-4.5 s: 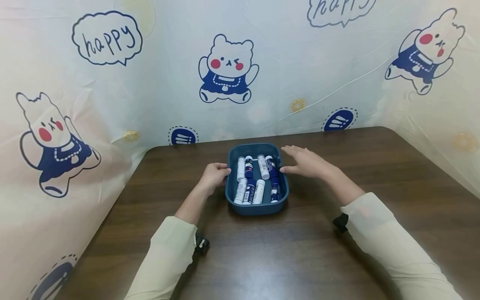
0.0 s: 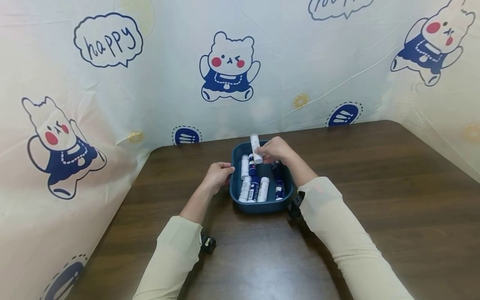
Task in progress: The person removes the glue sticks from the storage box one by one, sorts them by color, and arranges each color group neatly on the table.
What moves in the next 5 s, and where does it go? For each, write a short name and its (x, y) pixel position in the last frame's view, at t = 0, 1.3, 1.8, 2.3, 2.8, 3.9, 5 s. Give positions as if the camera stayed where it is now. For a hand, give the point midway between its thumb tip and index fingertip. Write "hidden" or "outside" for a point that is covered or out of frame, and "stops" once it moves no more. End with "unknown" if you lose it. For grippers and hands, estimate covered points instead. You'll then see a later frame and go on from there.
white glue stick: (256, 148) (283, 133) (295, 135) (304, 141) (308, 146) (312, 154) (312, 156)
right hand: (251, 153) (278, 134) (292, 136) (302, 142) (305, 147) (309, 156) (308, 158)

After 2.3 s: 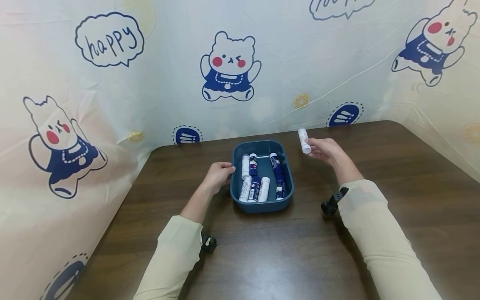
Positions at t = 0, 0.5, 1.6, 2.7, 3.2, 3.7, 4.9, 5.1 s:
white glue stick: (305, 141) (309, 146) (313, 154) stops
right hand: (302, 142) (305, 147) (310, 156) (309, 158) (309, 158) (310, 158) (312, 151) (312, 151)

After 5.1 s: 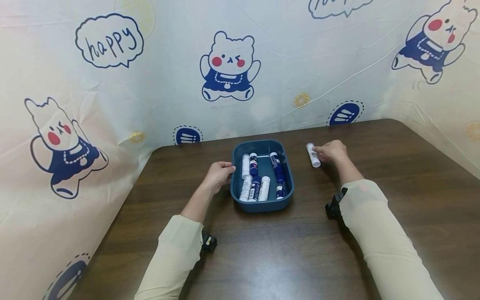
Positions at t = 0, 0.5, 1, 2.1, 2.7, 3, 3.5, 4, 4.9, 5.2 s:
right hand: (312, 150) (311, 151) (312, 151) (301, 144) (289, 140) (281, 140) (268, 142) (259, 144) (242, 149) (241, 152)

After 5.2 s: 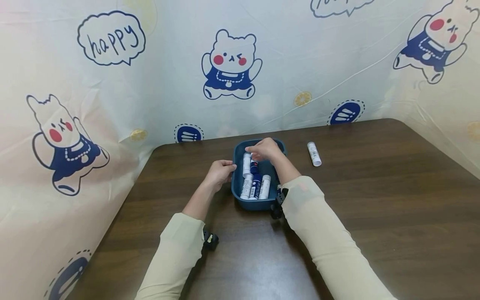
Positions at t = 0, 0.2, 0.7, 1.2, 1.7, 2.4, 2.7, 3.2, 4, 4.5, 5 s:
white glue stick: (247, 164) (247, 164) (247, 164) (247, 164) (246, 166) (245, 167) (245, 163) (246, 163) (247, 162) (247, 159) (248, 152)
right hand: (243, 151) (243, 151) (243, 151) (241, 154) (241, 156) (239, 163) (240, 164) (241, 164) (242, 163) (242, 159) (243, 153)

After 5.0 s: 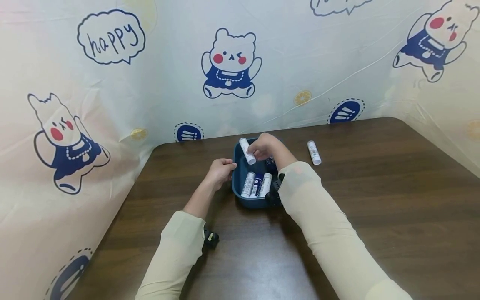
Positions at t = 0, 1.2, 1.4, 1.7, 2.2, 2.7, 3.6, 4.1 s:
white glue stick: (247, 151) (273, 137) (278, 136) (290, 135) (304, 137) (318, 138) (327, 147) (327, 150)
right hand: (243, 152) (269, 136) (275, 135) (287, 135) (302, 137) (316, 139) (324, 147) (323, 151)

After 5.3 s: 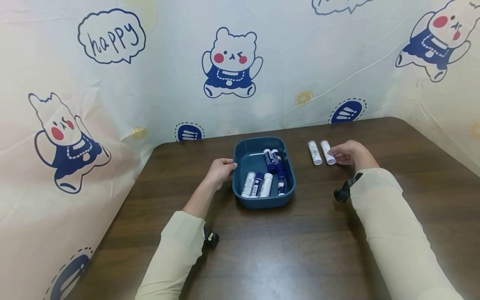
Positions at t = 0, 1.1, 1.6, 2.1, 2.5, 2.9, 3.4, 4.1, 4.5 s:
right hand: (325, 154) (325, 153) (326, 153) (325, 153) (324, 152) (323, 150) (315, 142) (292, 135) (276, 140)

